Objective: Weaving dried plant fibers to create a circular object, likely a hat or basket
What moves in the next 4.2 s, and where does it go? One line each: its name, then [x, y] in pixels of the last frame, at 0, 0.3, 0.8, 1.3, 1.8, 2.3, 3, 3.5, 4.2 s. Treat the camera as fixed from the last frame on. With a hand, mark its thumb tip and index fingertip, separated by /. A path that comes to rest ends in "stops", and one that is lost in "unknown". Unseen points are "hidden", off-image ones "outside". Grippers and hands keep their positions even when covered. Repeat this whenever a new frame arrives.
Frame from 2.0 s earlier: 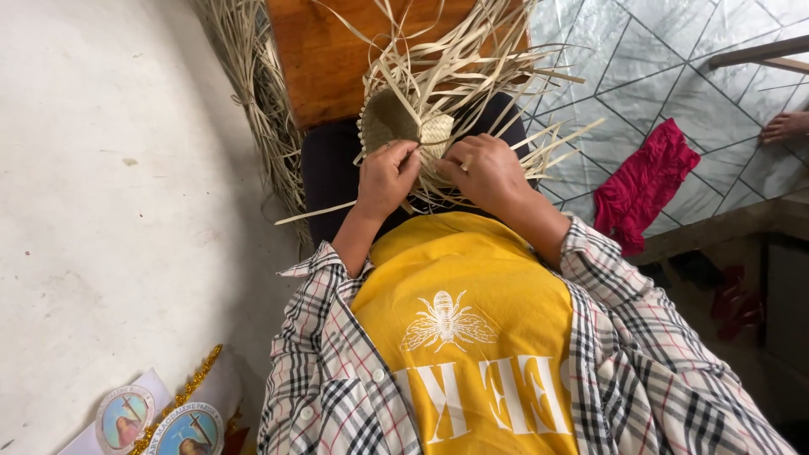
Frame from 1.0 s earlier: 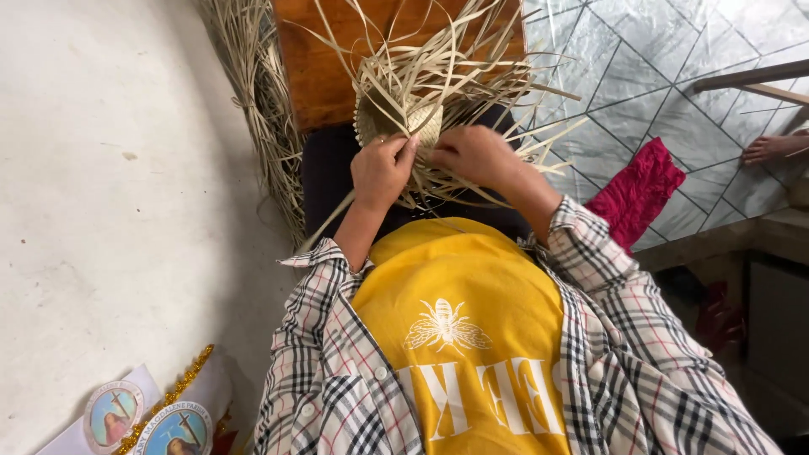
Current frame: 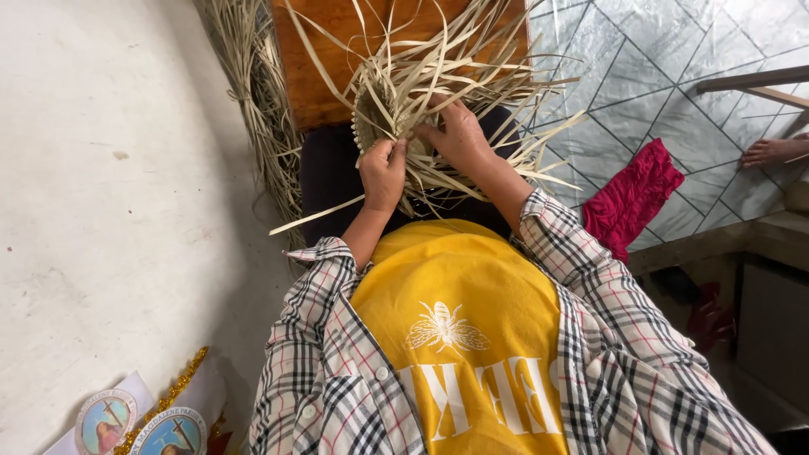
left hand: [398, 135]/[395, 163] [401, 135]/[398, 162] [405, 138]/[400, 162] [381, 143]/[390, 155] [405, 135]/[402, 146] [403, 140]/[401, 137] [411, 140]/[414, 141] [426, 161]/[417, 147] [414, 138]/[409, 158]
right hand: [416, 125]/[422, 103] [414, 127]/[426, 107] [416, 154]/[427, 153] [411, 163]/[427, 163] [405, 137]/[404, 135] [433, 145]/[439, 154] [513, 160]/[478, 146] [373, 93]/[387, 107] [453, 166]/[463, 172]

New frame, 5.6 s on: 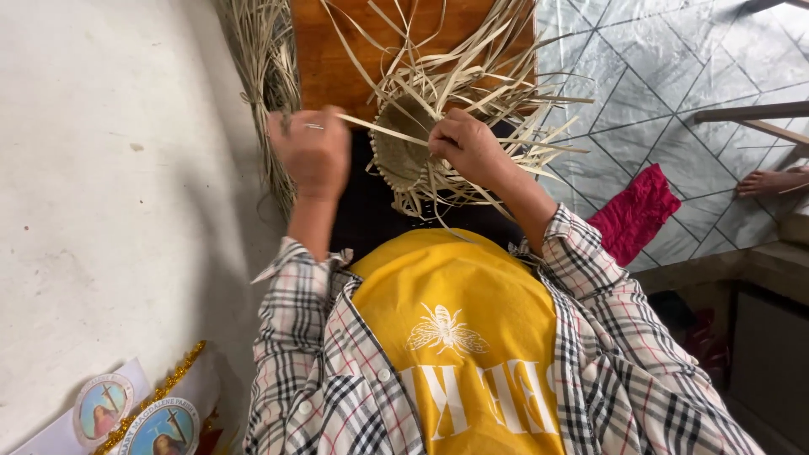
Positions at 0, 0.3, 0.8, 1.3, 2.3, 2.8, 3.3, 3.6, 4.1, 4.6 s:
left hand: [332, 108]/[329, 113] [373, 124]/[376, 117] [411, 139]/[418, 151] [408, 144]/[407, 145] [424, 152]/[407, 176] [430, 155]/[413, 181] [407, 148]/[390, 170] [405, 147]/[403, 168] [390, 155]/[395, 146] [390, 159]/[394, 170]
right hand: [426, 142]/[433, 147] [435, 133]/[434, 123] [440, 143]/[439, 125] [418, 128]/[425, 125] [376, 116]/[383, 125] [385, 102]/[395, 110] [472, 204]/[460, 203] [440, 147]/[445, 142] [422, 162]/[431, 153] [421, 144]/[423, 148]

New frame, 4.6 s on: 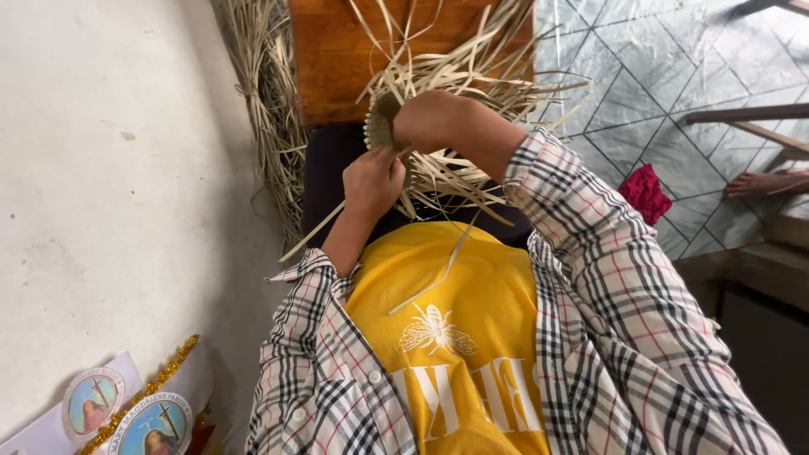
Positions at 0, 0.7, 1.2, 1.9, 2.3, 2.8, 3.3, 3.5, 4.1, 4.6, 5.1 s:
left hand: [393, 155]/[396, 166] [257, 212]/[254, 194] [413, 145]/[410, 142] [420, 148]/[420, 147] [418, 142]/[419, 157] [422, 154]/[415, 163] [418, 150]/[414, 161] [420, 152]/[415, 164] [427, 143]/[420, 161] [433, 151]/[413, 176] [432, 152]/[411, 173]
right hand: [423, 140]/[425, 145] [413, 152]/[412, 148] [422, 136]/[381, 127] [445, 180]/[443, 185] [544, 153]/[537, 162] [411, 104]/[421, 111] [446, 15]/[465, 18] [416, 105]/[435, 106] [438, 125]/[437, 135] [402, 48]/[398, 40] [437, 108]/[428, 118]

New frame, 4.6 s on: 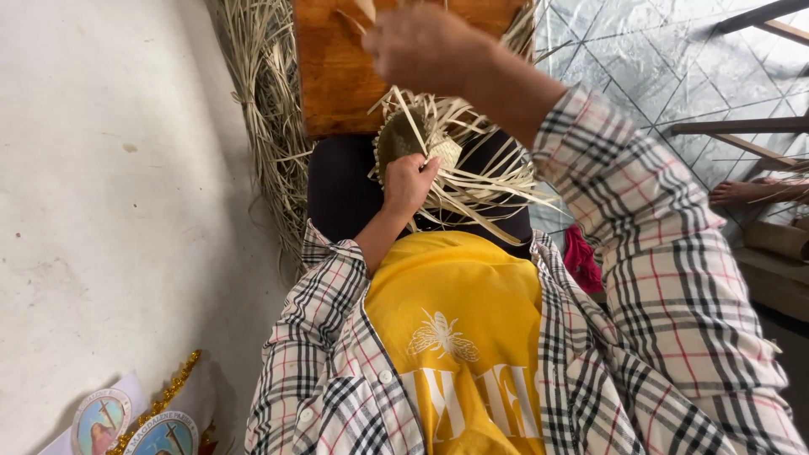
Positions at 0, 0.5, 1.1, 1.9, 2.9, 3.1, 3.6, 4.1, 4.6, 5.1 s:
partly woven straw basket with loose strands: [417, 145] [413, 147] [418, 150] [418, 141] [419, 146] [422, 146] [418, 144] [422, 157] [426, 159] [421, 151]
left hand: [437, 159]/[416, 183] [436, 160]/[415, 181] [441, 171]/[419, 179] [422, 151]/[421, 145] [406, 165]/[368, 188] [366, 152]/[330, 164] [425, 157]/[421, 161] [419, 167]/[421, 163] [364, 197]/[362, 193] [392, 171]/[385, 146]
right hand: [410, 57]/[407, 49] [443, 117]/[434, 126] [413, 112]/[412, 117] [457, 179]/[458, 187] [443, 123]/[384, 97] [457, 107]/[409, 80] [439, 116]/[430, 124] [442, 159]/[429, 157] [446, 165]/[441, 155] [451, 129]/[412, 110]

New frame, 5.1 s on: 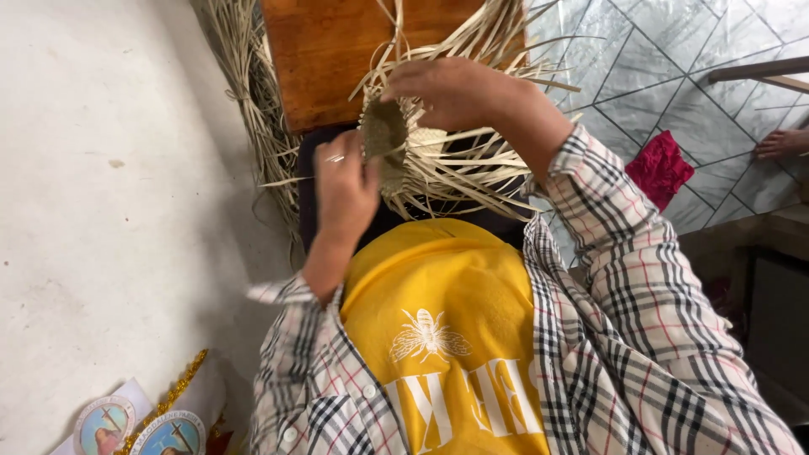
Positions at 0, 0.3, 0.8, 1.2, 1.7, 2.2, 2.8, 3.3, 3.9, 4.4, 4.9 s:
partly woven straw basket with loose strands: [402, 139] [400, 128] [398, 132] [397, 131] [396, 133] [396, 134] [397, 140] [390, 135] [390, 135] [406, 31] [444, 37]
left hand: [374, 162]/[363, 137] [406, 137]/[404, 149] [398, 148]/[397, 161] [399, 151]/[399, 162] [400, 151]/[400, 159] [397, 151]/[400, 161] [358, 181]/[360, 178] [344, 183]/[355, 173] [391, 151]/[400, 150] [421, 55]/[419, 61] [396, 98]/[412, 84]
right hand: [431, 114]/[388, 97] [452, 131]/[438, 121] [432, 165]/[425, 148] [433, 165]/[419, 145] [430, 161]/[418, 145] [430, 175]/[422, 165] [444, 182]/[447, 160] [449, 164]/[441, 140] [434, 151]/[436, 129] [406, 213]/[393, 195] [510, 27]/[507, 17]

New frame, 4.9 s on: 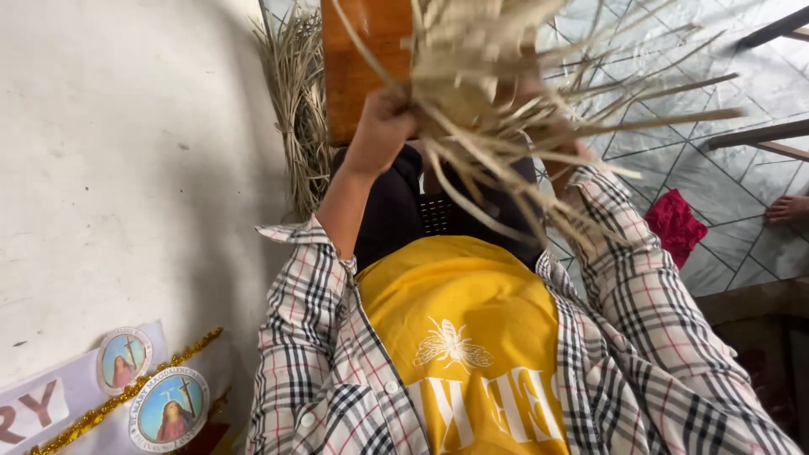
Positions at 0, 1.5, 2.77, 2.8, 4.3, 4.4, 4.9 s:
partly woven straw basket with loose strands: [461, 78] [432, 155] [424, 165] [423, 165] stops
left hand: [422, 121]/[435, 107] [437, 175]/[431, 172] [434, 179]/[433, 188] [435, 178]/[432, 188] [427, 173]/[435, 172] [428, 173]/[438, 165] [394, 175]/[390, 169]
right hand: [516, 74]/[513, 68] [464, 146]/[455, 122] [448, 189]/[451, 188] [448, 189]/[451, 188] [449, 188]/[455, 175] [450, 188]/[455, 175] [450, 178]/[454, 168]

